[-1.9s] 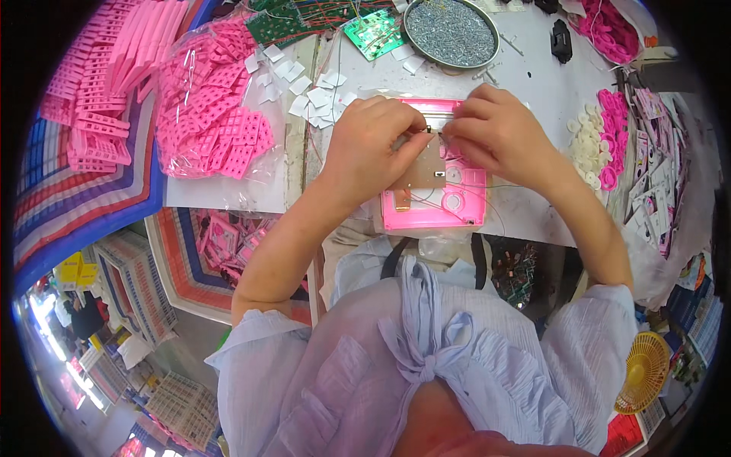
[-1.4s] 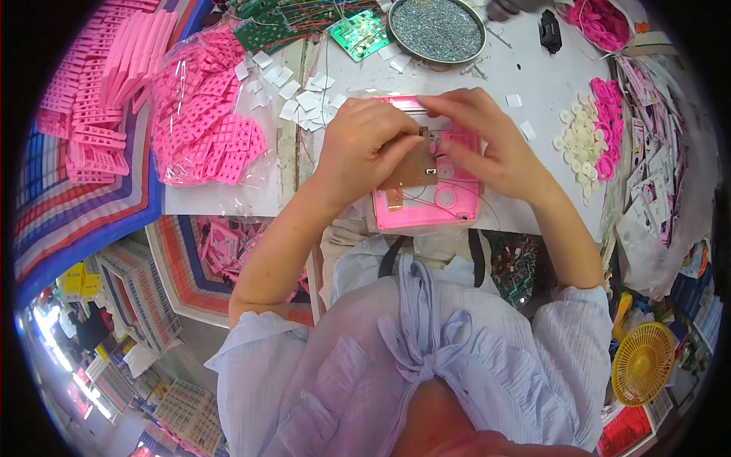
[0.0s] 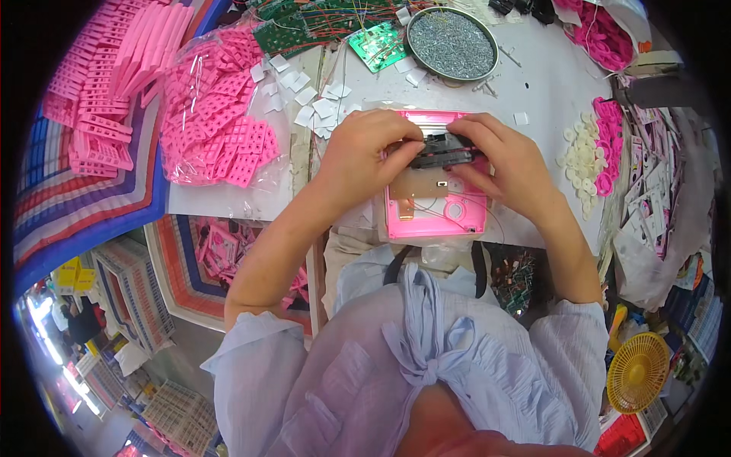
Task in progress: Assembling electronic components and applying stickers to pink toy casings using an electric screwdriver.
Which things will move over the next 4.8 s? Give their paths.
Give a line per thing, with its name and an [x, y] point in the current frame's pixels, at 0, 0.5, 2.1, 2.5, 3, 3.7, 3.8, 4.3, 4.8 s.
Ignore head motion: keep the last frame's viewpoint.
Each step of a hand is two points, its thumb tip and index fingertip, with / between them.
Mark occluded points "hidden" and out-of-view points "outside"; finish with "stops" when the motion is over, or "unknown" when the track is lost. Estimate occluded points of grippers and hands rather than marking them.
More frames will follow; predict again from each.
black plastic module: [443, 152] [435, 164] [440, 169] [434, 170] [453, 165] stops
gray electric screwdriver: [668, 91] [668, 91] [668, 91] [645, 48] [624, 19] [552, 27] [558, 25] [624, 118] [619, 196]
left hand: [416, 148]/[415, 138] [416, 149]/[415, 140] [429, 151]/[420, 146] [434, 151]/[426, 143] [449, 52]/[442, 47] [449, 33]/[446, 31] [449, 30]/[445, 30] [460, 132]/[444, 123] [444, 191]/[441, 177]
right hand: [459, 170]/[456, 127] [456, 180]/[443, 140] [459, 185]/[447, 153] [460, 188]/[449, 162] [629, 34]/[638, 24] [533, 28]/outside [536, 32]/outside [583, 132]/[572, 48] [542, 203]/[550, 121]

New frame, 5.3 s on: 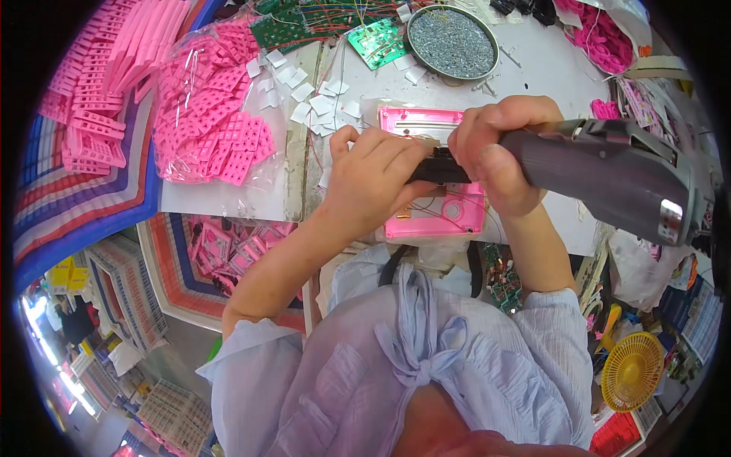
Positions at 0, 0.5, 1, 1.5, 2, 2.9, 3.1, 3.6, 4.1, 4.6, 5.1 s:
gray electric screwdriver: [594, 174] [585, 174] [617, 179] [632, 168] [594, 177] [643, 83] [643, 83] [631, 96] [612, 115] [580, 144] [579, 163]
left hand: [428, 190]/[427, 150] [430, 191]/[427, 150] [437, 173]/[436, 149] [439, 176]/[435, 148] [428, 192]/[426, 155] [422, 188]/[425, 156] [421, 187]/[427, 153] [413, 184]/[422, 151] [417, 191]/[427, 154] [426, 194]/[425, 158] [427, 194]/[425, 163]
right hand: [482, 154]/[493, 108] [468, 154]/[484, 120] [497, 164]/[512, 111] [579, 169]/[575, 98] [477, 156]/[487, 112] [483, 169]/[490, 86] [483, 177]/[490, 115] [575, 115]/[602, 96] unknown

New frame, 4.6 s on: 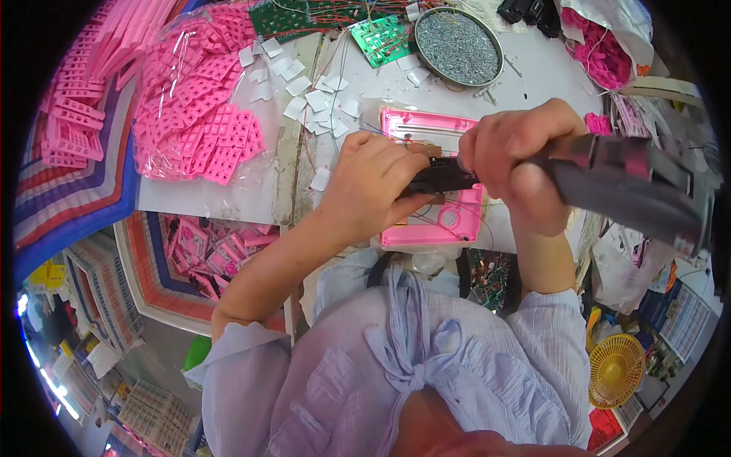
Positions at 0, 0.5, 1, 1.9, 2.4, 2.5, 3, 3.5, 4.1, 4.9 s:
pink toy casing with circuit board: [431, 200] [431, 200] [431, 200] [431, 200] [431, 200] [431, 200] [431, 200] [431, 200] [445, 188] [213, 279]
black plastic module: [441, 177] [437, 179] [444, 171] [440, 134] [473, 135] [473, 135] [473, 135] [473, 135] [475, 134] [198, 264]
gray electric screwdriver: [611, 183] [598, 193] [624, 130] [624, 130] [624, 130] [643, 138] [646, 94] [674, 212] [605, 118] [650, 68]
left hand: [422, 200]/[425, 164] [423, 200]/[425, 169] [425, 194]/[423, 158] [415, 180]/[416, 133] [426, 88]/[422, 75] [447, 58]/[447, 50] [468, 65]/[455, 66] [456, 172]/[461, 161] [444, 150]/[446, 127] [193, 281]/[181, 250]
right hand: [521, 170]/[519, 136] [485, 181]/[495, 156] [482, 196]/[482, 93] [454, 152]/[451, 124] [595, 163]/[618, 138] [628, 138]/[648, 109] [597, 63]/[580, 35] [593, 181]/[604, 140] [495, 94]/[505, 85] [585, 66]/[594, 50]

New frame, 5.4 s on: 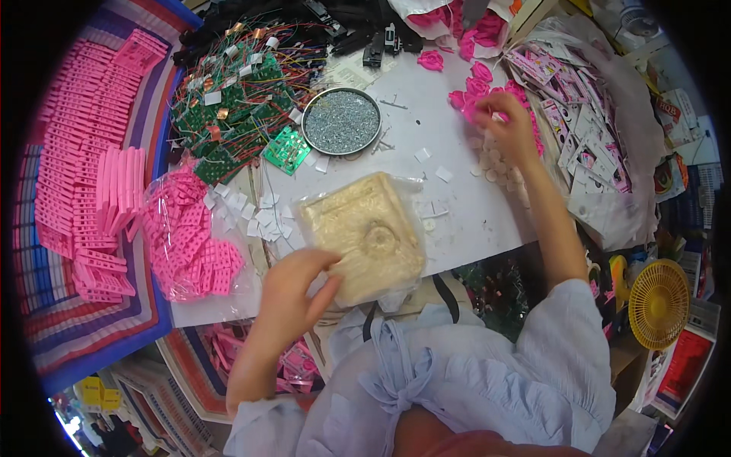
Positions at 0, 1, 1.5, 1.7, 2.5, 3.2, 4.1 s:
dark pink plastic knob: [475, 112] [370, 242] [384, 238] stops
pink toy casing panel: hidden hidden hidden hidden [61, 216] [265, 239] [320, 233]
left hand: [335, 279]/[334, 254] [377, 257]/[358, 218] [385, 287]/[378, 254] [338, 271]/[330, 231] [53, 243]/[68, 222] [232, 267]/[246, 246] [298, 272]/[290, 241]
right hand: [471, 119]/[474, 108] [385, 239]/[374, 223] [386, 232]/[382, 224] [386, 223]/[377, 210] [454, 202]/[452, 195] [401, 69]/[399, 61] [566, 101]/[565, 79]

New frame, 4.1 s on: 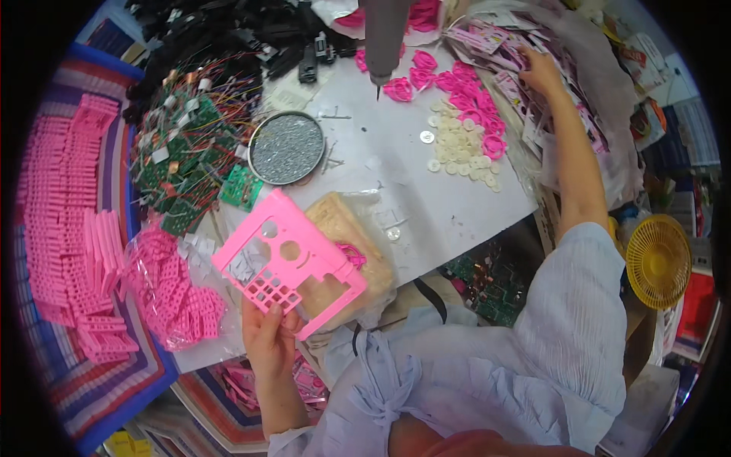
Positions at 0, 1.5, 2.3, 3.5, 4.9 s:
pink toy casing panel: [289, 263] [271, 242] [270, 247] [268, 257] [298, 260]
Hello Kitty sticker sheet: [520, 59] [280, 257] [271, 270] [276, 276] hidden
left hand: [274, 304]/[262, 275] [266, 279]/[252, 253] [286, 283]/[214, 260] [253, 279]/[215, 260] [252, 302]/[244, 277]
right hand: [523, 71]/[518, 48] [314, 256]/[294, 219] [304, 290]/[284, 234] [313, 294]/[278, 236] [347, 229]/[322, 214]

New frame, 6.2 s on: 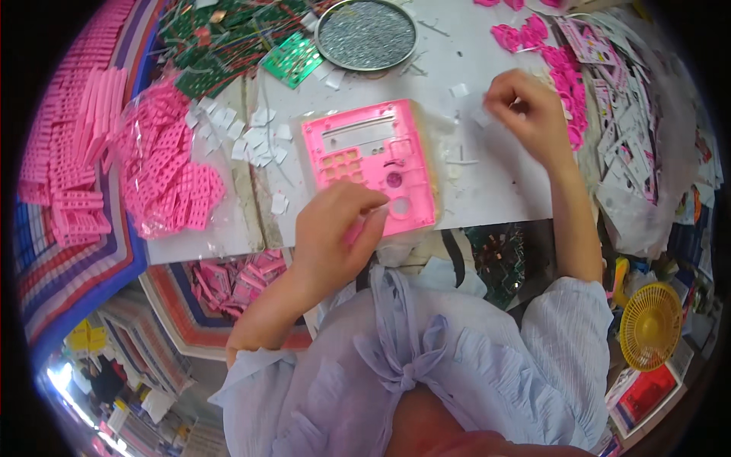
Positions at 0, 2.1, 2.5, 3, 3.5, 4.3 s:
gray electric screwdriver: hidden outside [571, 163] [561, 181] [505, 190] [569, 21]
left hand: [384, 217]/[388, 197] [372, 33]/[361, 39] [404, 195]/[401, 189] [392, 196]/[388, 185] [395, 206]/[393, 199] [189, 184]/[186, 179]
right hand: [494, 110]/[492, 105] outside [512, 182]/[484, 98] [439, 203]/[440, 142] [385, 192]/[399, 174] [515, 19]/outside

